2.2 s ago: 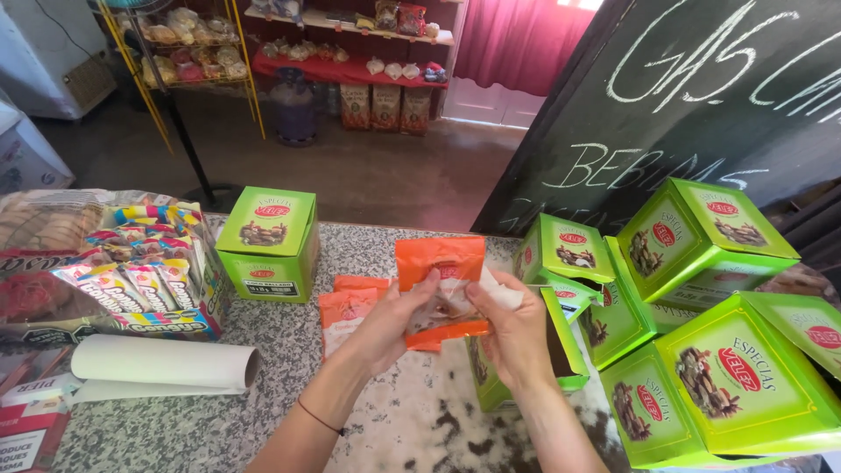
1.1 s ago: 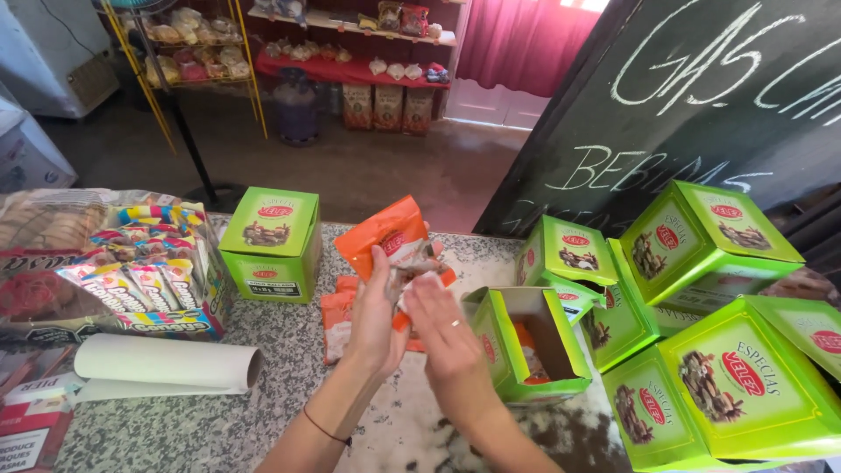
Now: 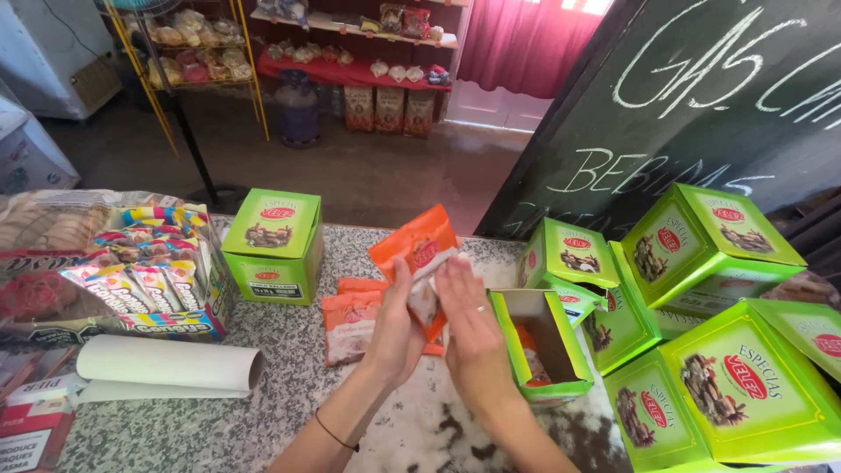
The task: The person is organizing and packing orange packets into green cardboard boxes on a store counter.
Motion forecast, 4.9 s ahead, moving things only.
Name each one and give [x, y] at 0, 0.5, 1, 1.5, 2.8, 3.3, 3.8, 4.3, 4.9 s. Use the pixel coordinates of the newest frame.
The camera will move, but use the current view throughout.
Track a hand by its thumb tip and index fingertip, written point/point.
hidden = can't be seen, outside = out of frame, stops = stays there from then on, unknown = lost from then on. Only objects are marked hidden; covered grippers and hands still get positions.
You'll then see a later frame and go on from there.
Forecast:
orange spice packet: [422, 263] [440, 271] [443, 291] [458, 291] [421, 285] [475, 289] [558, 330] [533, 344] [535, 357]
folded white paper towel: [449, 264] [424, 280] [465, 259] [413, 280] [475, 332] [537, 298] [597, 318] [542, 332] [543, 307]
left hand: [400, 258]/[447, 252] [392, 258]/[461, 278] [426, 262]/[470, 268] [368, 265]/[455, 252] [404, 263]/[407, 260] [446, 273]/[447, 258] [431, 266]/[430, 249] [437, 274]/[430, 254] [387, 326]/[348, 292]
right hand: [467, 317]/[439, 276] [441, 332]/[411, 301] [483, 316]/[461, 260] [439, 340]/[404, 299] [459, 308]/[455, 309] [506, 291]/[509, 278] [567, 318]/[574, 312] [548, 326]/[535, 316] [544, 294]/[536, 285]

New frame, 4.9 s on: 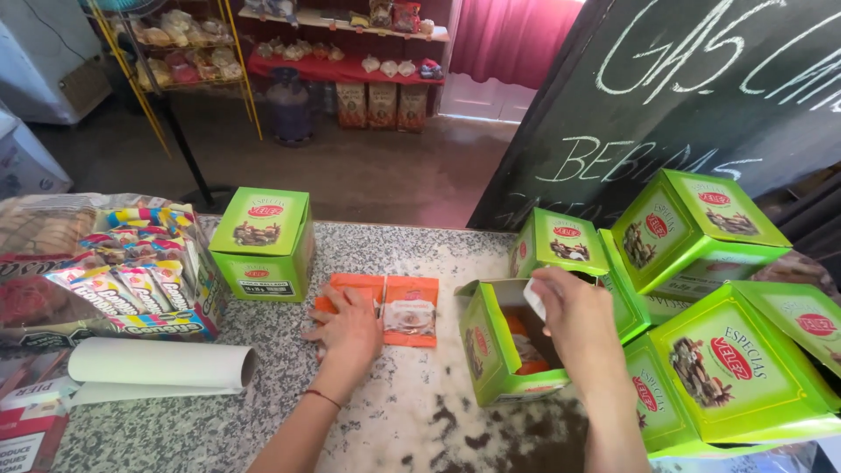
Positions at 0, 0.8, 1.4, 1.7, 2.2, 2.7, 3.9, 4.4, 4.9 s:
orange spice packet: [335, 319] [395, 280] [416, 288] [420, 280] [405, 267] [395, 266] [425, 282] [438, 281] [453, 284]
folded white paper towel: [536, 298] [475, 283] [440, 281] [448, 277] [430, 310] [432, 295] [440, 269] [419, 275] [405, 274]
left hand: [383, 322]/[343, 289] [398, 258]/[389, 248] [393, 255]/[422, 243] [418, 266]/[445, 267] [395, 258]/[428, 252] [391, 260]/[422, 251] [398, 261]/[442, 263] [386, 263]/[444, 253] [375, 265]/[448, 263]
right hand: [537, 285]/[529, 277] [491, 301]/[481, 251] [458, 306]/[439, 278] [481, 314]/[447, 274] [456, 339]/[425, 307] [475, 328]/[432, 287] [463, 311]/[435, 264] [444, 319]/[415, 272] [427, 323]/[404, 282]

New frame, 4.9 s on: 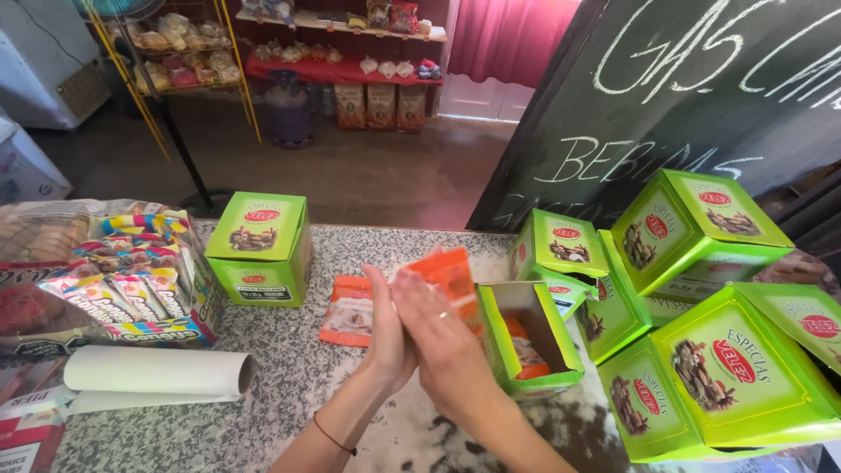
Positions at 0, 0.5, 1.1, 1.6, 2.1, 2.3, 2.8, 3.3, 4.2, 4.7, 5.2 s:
orange spice packet: [445, 286] [436, 314] [419, 273] [459, 279] [457, 291] [456, 290] [396, 254] [389, 259] [411, 262] [428, 260] [417, 266]
folded white paper towel: [399, 276] [444, 258] [424, 282] [469, 284] [506, 286] [506, 280] [421, 282] [415, 286] [438, 268] [405, 298] [425, 269]
left hand: [368, 268]/[443, 264] [436, 278]/[458, 278] [401, 267]/[424, 238] [456, 288]/[427, 233] [466, 318]/[459, 292] [470, 312]/[466, 293] [397, 263]/[402, 264] [387, 260]/[412, 255] [396, 261]/[430, 250] [396, 256]/[442, 255] [404, 268]/[436, 261]
right hand: [422, 325]/[398, 285] [466, 311]/[443, 257] [416, 322]/[425, 271] [462, 283]/[459, 265] [470, 281]/[485, 280] [477, 273]/[485, 268] [433, 313]/[420, 284] [435, 319]/[414, 282] [458, 304]/[436, 263] [424, 322]/[402, 285] [431, 314]/[413, 272]

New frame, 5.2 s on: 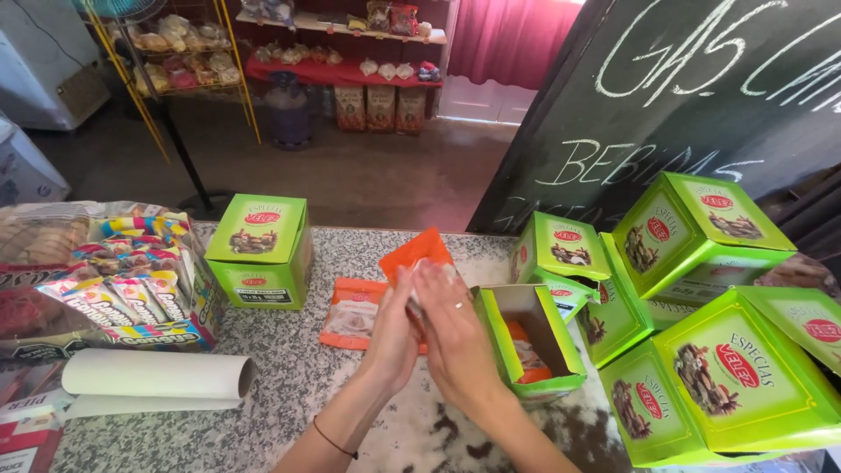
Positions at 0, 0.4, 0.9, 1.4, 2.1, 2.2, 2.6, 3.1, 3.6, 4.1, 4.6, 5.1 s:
orange spice packet: [419, 268] [462, 286] [439, 293] [441, 289] [466, 273] [506, 257] [551, 317] [524, 337] [527, 349] [527, 349] [527, 349] hidden
orange spice packet: [421, 344] [421, 344] [421, 344] [421, 344] [421, 344] [421, 344] [421, 344] [421, 344] [421, 344] [411, 311] [424, 289] [447, 271]
folded white paper towel: [427, 271] [412, 285] [459, 256] [498, 259] [527, 274] [570, 262] [592, 288] [567, 294] [543, 300] [536, 290] [517, 277] [475, 323]
left hand: [406, 270]/[438, 263] [379, 270]/[455, 269] [446, 285]/[449, 302] [426, 273]/[439, 272] [419, 271]/[422, 249] [418, 266]/[417, 240] [415, 266]/[415, 247] [413, 265]/[412, 246] [443, 337]/[429, 304] [415, 341]/[423, 324] [410, 292]/[415, 266] [407, 270]/[407, 236]
right hand: [432, 316]/[415, 274] [409, 326]/[413, 272] [441, 302]/[460, 247] [509, 275]/[505, 235] [479, 297]/[500, 261] [513, 290]/[539, 250] [563, 315]/[568, 287] [528, 347]/[504, 339] [537, 324]/[526, 307] [526, 312]/[518, 283] [515, 302]/[494, 284] [460, 291]/[448, 287]

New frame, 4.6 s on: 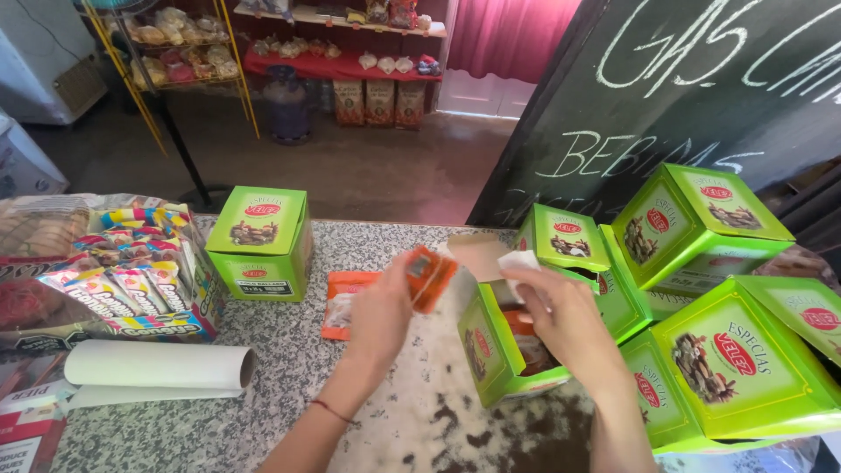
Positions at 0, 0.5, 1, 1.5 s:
orange spice packet: [427, 279] [427, 254] hidden [426, 241]
folded white paper towel: [519, 268] [477, 314] [530, 285] [497, 256]
left hand: [411, 284]/[417, 258] [410, 261]/[409, 227] [475, 316]/[479, 305] [417, 258]/[422, 245]
right hand: [516, 293]/[496, 275] [462, 282]/[450, 279] [477, 285]/[481, 272] [507, 278]/[518, 246]

